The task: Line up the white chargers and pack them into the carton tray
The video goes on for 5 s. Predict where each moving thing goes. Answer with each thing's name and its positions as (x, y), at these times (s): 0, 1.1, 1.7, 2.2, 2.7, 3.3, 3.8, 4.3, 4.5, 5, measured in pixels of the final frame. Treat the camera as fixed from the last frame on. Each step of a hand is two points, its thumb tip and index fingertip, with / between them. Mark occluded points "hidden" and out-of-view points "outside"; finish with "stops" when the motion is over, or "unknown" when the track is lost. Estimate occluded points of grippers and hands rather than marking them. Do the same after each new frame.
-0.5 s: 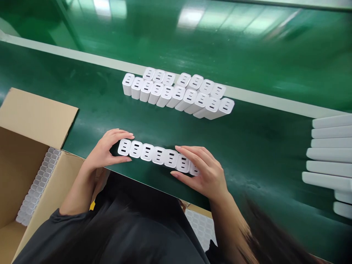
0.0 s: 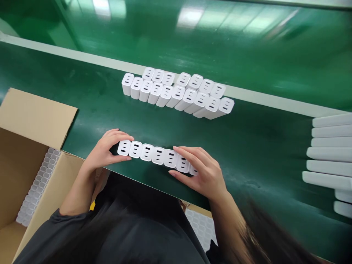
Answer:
bunch of four white chargers: (141, 151) (141, 151) (140, 155) (139, 158) (138, 153) (139, 154) (146, 150) (119, 175) (110, 193) (54, 255)
bunch of three white chargers: (183, 164) (182, 163) (181, 160) (182, 160) (177, 160) (179, 157) stops
left hand: (131, 157)/(132, 140) (136, 159)/(139, 138) (140, 167)/(133, 148) (137, 170)/(138, 149) (133, 161)/(132, 140) (133, 161)/(135, 141) (157, 162)/(159, 139) (101, 152)/(127, 146) (88, 162)/(120, 171) (32, 241)/(65, 209)
right hand: (169, 167)/(173, 149) (169, 165)/(171, 147) (169, 165)/(172, 149) (169, 166)/(176, 149) (162, 170)/(166, 152) (173, 166)/(173, 148) (171, 166)/(172, 147) (178, 182)/(199, 163) (134, 213)/(127, 202) (73, 241)/(41, 246)

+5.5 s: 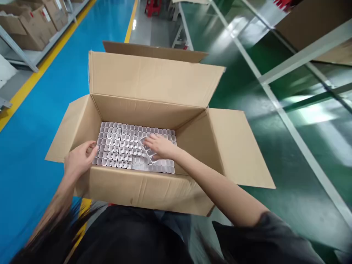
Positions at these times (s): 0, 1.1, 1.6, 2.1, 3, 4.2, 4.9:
bunch of four white chargers: (148, 149) (130, 153) (138, 151) stops
bunch of three white chargers: outside outside outside outside outside (158, 154) (137, 162)
right hand: (153, 156)/(144, 144) (143, 157)/(135, 158) outside outside outside (163, 159)/(158, 160) (137, 166)/(135, 168)

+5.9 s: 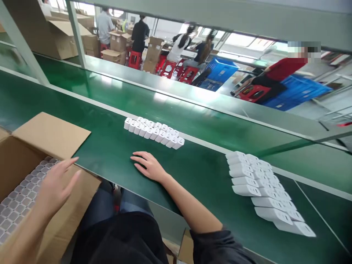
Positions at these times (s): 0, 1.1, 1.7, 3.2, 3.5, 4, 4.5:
long row of white chargers: (151, 133) (154, 132) (152, 135) (142, 161) (141, 161) (141, 160) (138, 160)
white charger: (179, 143) (179, 143) (182, 145) (185, 177) (187, 181) (190, 190) (188, 190)
left hand: (77, 172)/(75, 160) (135, 129)/(133, 113) (135, 129)/(131, 118) (163, 172)/(164, 157) (160, 171)/(160, 160) (160, 172)/(162, 157) (158, 169)/(160, 160)
right hand: (136, 164)/(131, 159) (162, 147)/(160, 138) (179, 148)/(180, 142) (194, 176)/(172, 164) (195, 181)/(171, 169) (196, 191)/(172, 170) (183, 189)/(186, 167)

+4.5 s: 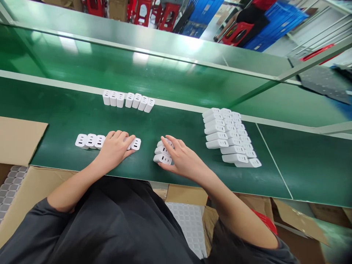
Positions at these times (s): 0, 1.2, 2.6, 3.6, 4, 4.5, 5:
long row of white chargers: (114, 144) (117, 145) (116, 144) (122, 145) stops
white charger: (164, 159) (160, 157) (160, 149) stops
left hand: (133, 149)/(133, 139) (129, 159)/(139, 143) (144, 158)/(144, 146) (97, 148)/(93, 129) (97, 150)/(95, 132) (102, 150)/(102, 133) (95, 148)/(93, 132)
right hand: (160, 161)/(161, 138) (155, 166)/(151, 150) (148, 158)/(146, 143) (151, 162)/(163, 142) (158, 153)/(161, 141) (159, 153)/(160, 142) (157, 151)/(159, 139)

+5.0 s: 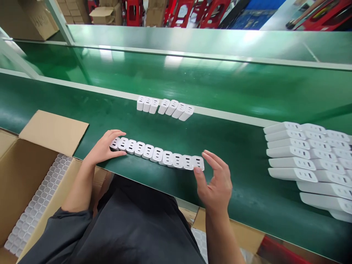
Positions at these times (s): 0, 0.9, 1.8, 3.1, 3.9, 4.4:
long row of white chargers: (153, 153) (140, 151) (141, 153) (142, 152) (151, 154) (152, 154)
left hand: (125, 151)/(125, 135) (111, 150)/(110, 137) (109, 151)/(109, 136) (116, 152)/(119, 130) (120, 153)/(125, 140) (120, 153)/(126, 138)
right hand: (195, 167)/(200, 153) (125, 142)/(117, 142) (120, 152)/(120, 131) (137, 143)/(117, 139) (127, 152)/(125, 141) (129, 152)/(126, 141)

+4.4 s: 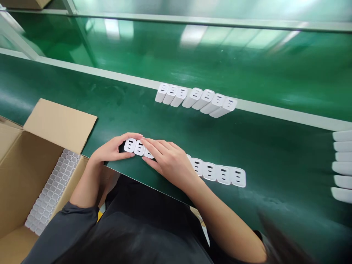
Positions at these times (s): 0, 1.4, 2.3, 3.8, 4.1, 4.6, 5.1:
long row of white chargers: (176, 161) (183, 160) (178, 159) (180, 159) (182, 159) (185, 160) (189, 161)
white charger: (238, 177) (238, 177) (238, 177) (274, 170) (269, 172) (252, 180) (252, 191)
left hand: (134, 156)/(141, 137) (161, 169)/(169, 142) (178, 169)/(182, 148) (208, 178)/(214, 161) (210, 181)/(216, 160) (204, 179)/(209, 159) (205, 177)/(210, 160)
right hand: (145, 155)/(142, 142) (190, 131)/(178, 127) (187, 171)/(189, 153) (269, 177)/(296, 164) (269, 180)/(290, 165) (253, 187)/(261, 167) (247, 191)/(255, 171)

